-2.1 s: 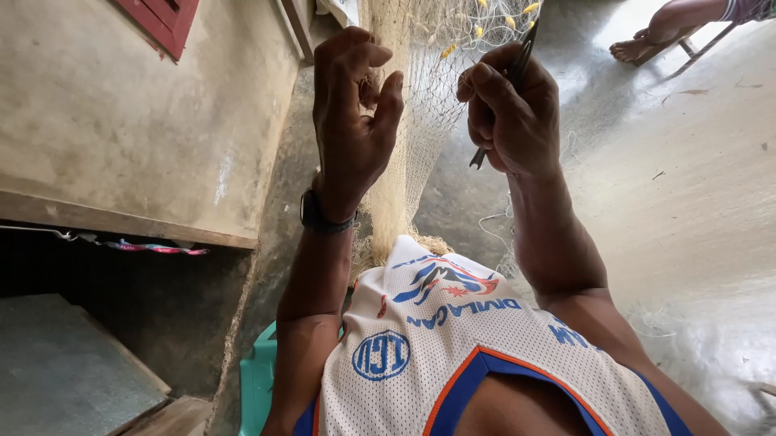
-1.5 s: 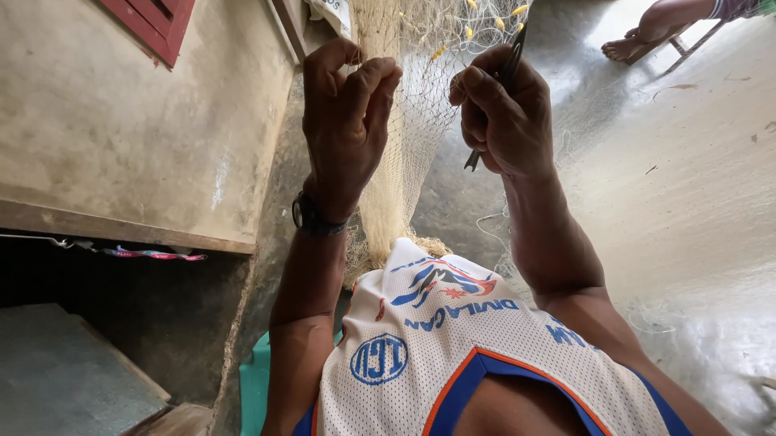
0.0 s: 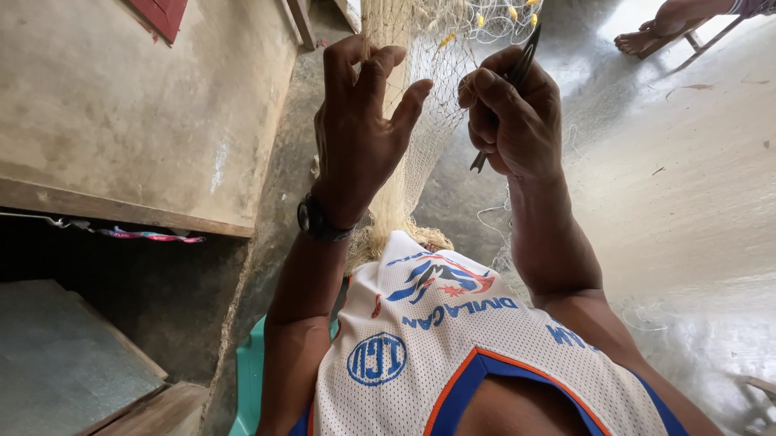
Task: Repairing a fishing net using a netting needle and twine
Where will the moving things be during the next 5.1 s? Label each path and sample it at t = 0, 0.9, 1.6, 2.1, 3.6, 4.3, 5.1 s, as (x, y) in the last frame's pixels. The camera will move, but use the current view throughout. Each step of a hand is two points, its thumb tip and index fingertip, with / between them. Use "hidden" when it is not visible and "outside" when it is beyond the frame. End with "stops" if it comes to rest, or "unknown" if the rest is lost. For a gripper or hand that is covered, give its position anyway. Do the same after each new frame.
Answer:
beige fishing net: (415, 121) (414, 71) (314, 66) (308, 79) (339, 43) (334, 58) (312, 74)
dark netting needle: (508, 93) (501, 71) (369, 170) (332, 186) (331, 138) (454, 232) (357, 174)
left hand: (428, 81)/(399, 52) (392, 63)/(390, 54) (256, 118)/(254, 106) (270, 143)/(230, 131) (326, 129)/(282, 112) (300, 125)/(284, 129) (251, 141)/(257, 127)
right hand: (485, 73)/(484, 82) (467, 49)/(471, 62) (345, 177)/(324, 172) (333, 194)/(291, 177) (336, 162)/(335, 127) (475, 262)/(471, 259) (354, 179)/(328, 158)

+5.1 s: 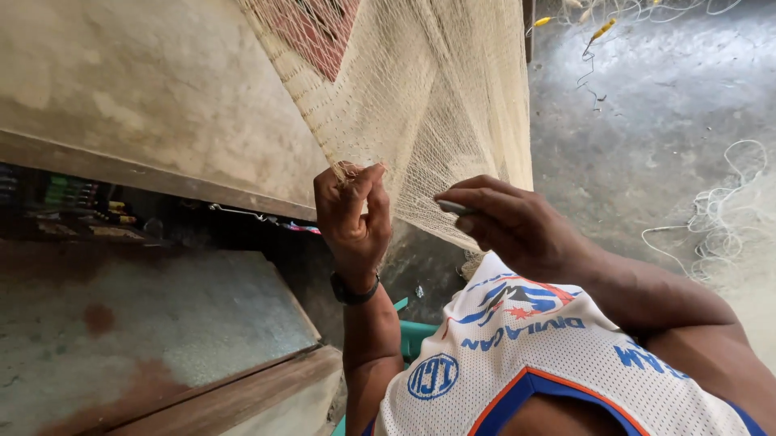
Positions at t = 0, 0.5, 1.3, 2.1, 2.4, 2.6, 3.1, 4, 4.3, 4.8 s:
beige fishing net: (430, 115) (439, 112) (545, 73) (561, 49) (576, 34) (570, 32) (547, 43) (544, 65) (537, 73) (554, 67)
dark netting needle: (463, 211) (421, 226) (514, 231) (562, 213) (629, 222) (660, 236) (701, 238) outside (775, 299) (516, 259)
left hand: (377, 175)/(381, 165) (369, 194)/(365, 192) (555, 159)/(544, 150) (601, 137)/(590, 119) (623, 95)/(617, 56) (635, 77)/(632, 43) (601, 71)/(604, 69) (680, 69)/(691, 56) (639, 79)/(643, 74) (664, 130)/(648, 95)
right hand: (460, 216)/(438, 195) (421, 236)/(395, 214) (516, 229)/(503, 201) (567, 218)/(545, 188) (618, 232)/(605, 197) (643, 239)/(626, 205) (672, 241)/(661, 217) (744, 305)/(736, 284) (718, 290)/(703, 269) (531, 249)/(501, 202)

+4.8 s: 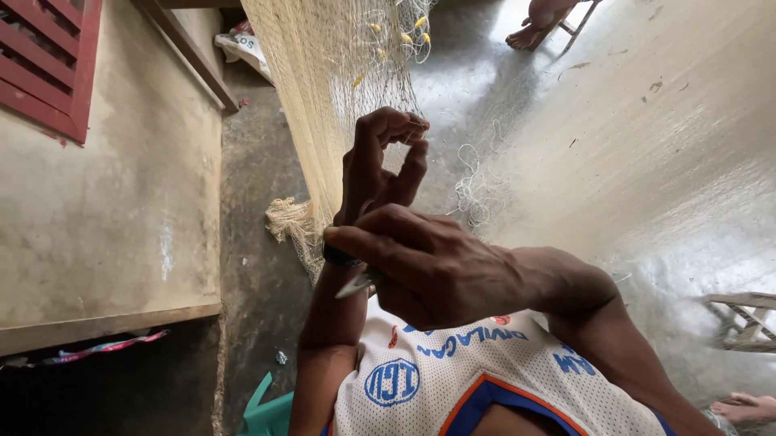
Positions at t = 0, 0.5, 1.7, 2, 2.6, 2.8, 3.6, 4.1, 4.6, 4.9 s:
beige fishing net: (333, 109) (323, 114) (327, 111) (342, 109) (341, 123) (337, 126) (336, 136) (327, 114) (334, 110) (322, 127)
dark netting needle: (366, 281) (467, 124) (487, 236) (501, 149) (464, 177) (471, 159) (479, 261) (404, 263) (317, 276) (339, 291)
left hand: (426, 146)/(407, 123) (384, 135)/(391, 131) (382, 140)/(392, 144) (378, 148)/(384, 148) (363, 165)/(375, 160) (362, 171)/(372, 164) (374, 193)/(365, 185) (363, 190)/(320, 179) (348, 184)/(331, 187) (307, 199)/(296, 191)
right hand: (374, 267)/(335, 234) (484, 91)/(457, 104) (444, 250)/(465, 225) (485, 152)/(489, 147) (433, 186)/(422, 183) (434, 181)/(426, 181) (433, 270)/(421, 272) (402, 274)/(362, 249) (327, 284)/(289, 264) (358, 298)/(319, 271)

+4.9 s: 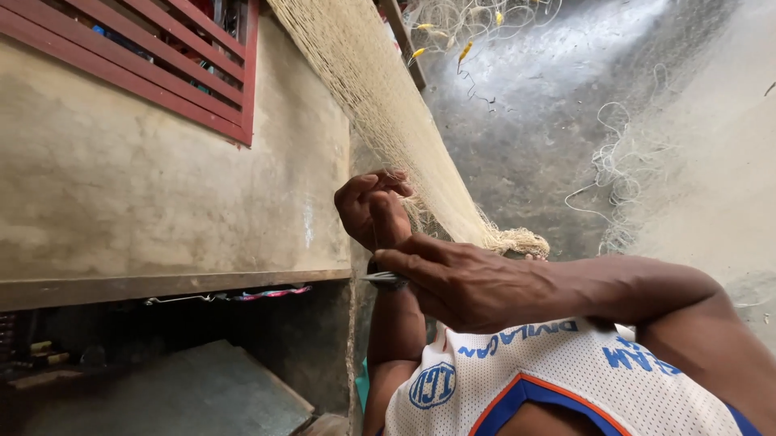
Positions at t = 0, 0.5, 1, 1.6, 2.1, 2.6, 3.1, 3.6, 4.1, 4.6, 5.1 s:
beige fishing net: (390, 121) (390, 133) (383, 138) (382, 141) (376, 141) (382, 135) (388, 140) (385, 141) (376, 164) (376, 171) (367, 136)
dark netting needle: (390, 277) (444, 151) (414, 149) (397, 170) (389, 183) (379, 184) (479, 114) (298, 349) (377, 152) (363, 163) (350, 202)
left hand: (378, 191)/(371, 183) (377, 192)/(377, 188) (369, 198)/(371, 191) (374, 194)/(372, 188) (391, 186)/(391, 177) (394, 179)/(398, 170) (383, 161)/(377, 153) (376, 157)/(373, 155) (329, 190)/(338, 177) (324, 194)/(332, 177) (366, 183)/(356, 177)
right hand: (410, 285)/(372, 259) (451, 156)/(431, 145) (436, 133)/(415, 135) (412, 166)/(402, 157) (421, 171)/(405, 171) (386, 190)/(370, 171) (506, 67)/(518, 48) (388, 337)/(313, 323) (395, 156)/(381, 150) (378, 154)/(365, 154) (352, 196)/(331, 193)

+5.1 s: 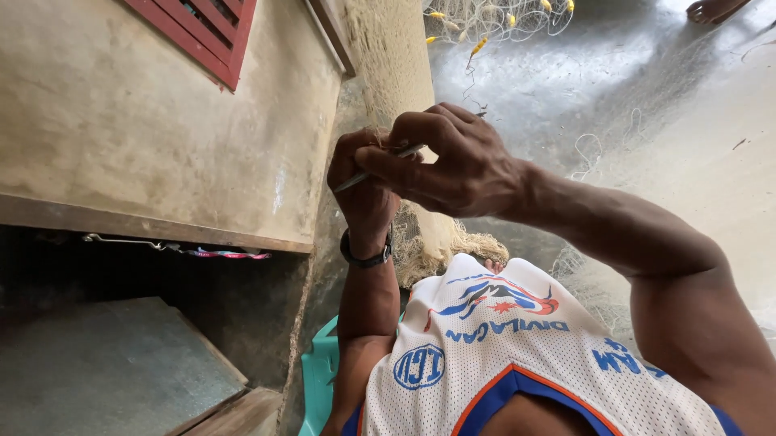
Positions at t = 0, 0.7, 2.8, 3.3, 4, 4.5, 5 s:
beige fishing net: (403, 103) (411, 108) (465, 108) (453, 111) (439, 115) (448, 101) (431, 113)
dark netting needle: (382, 166) (546, 73) hidden hidden (503, 167) (537, 147) (562, 125)
left hand: (391, 152)/(379, 144) (428, 141)/(413, 123) (363, 326)/(380, 346) unknown
right hand: (384, 161)/(367, 151) (531, 71)/(537, 57) (706, 372)/(742, 376) unknown

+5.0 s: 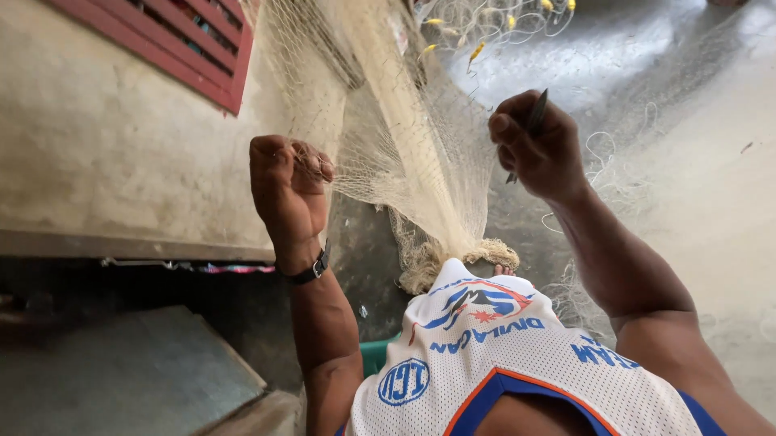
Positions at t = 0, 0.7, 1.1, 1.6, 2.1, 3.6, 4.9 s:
beige fishing net: (394, 127) (324, 167) (311, 181) (329, 179) (336, 168) (327, 172) (348, 151)
dark netting needle: (530, 131) (425, 113) (386, 133) (398, 122) (419, 119) (418, 103) (426, 122)
left hand: (282, 148)/(284, 148) (221, 203)/(233, 213) (208, 225)/(228, 228) (268, 206)/(261, 189) (267, 190)/(275, 190) (252, 184)/(253, 185) (304, 146)/(285, 136)
right hand: (498, 118)/(496, 119) (388, 129)/(407, 132) (352, 151)/(372, 152) (362, 141)/(377, 140) (384, 137)/(388, 130) (386, 116)/(389, 119) (394, 136)/(396, 133)

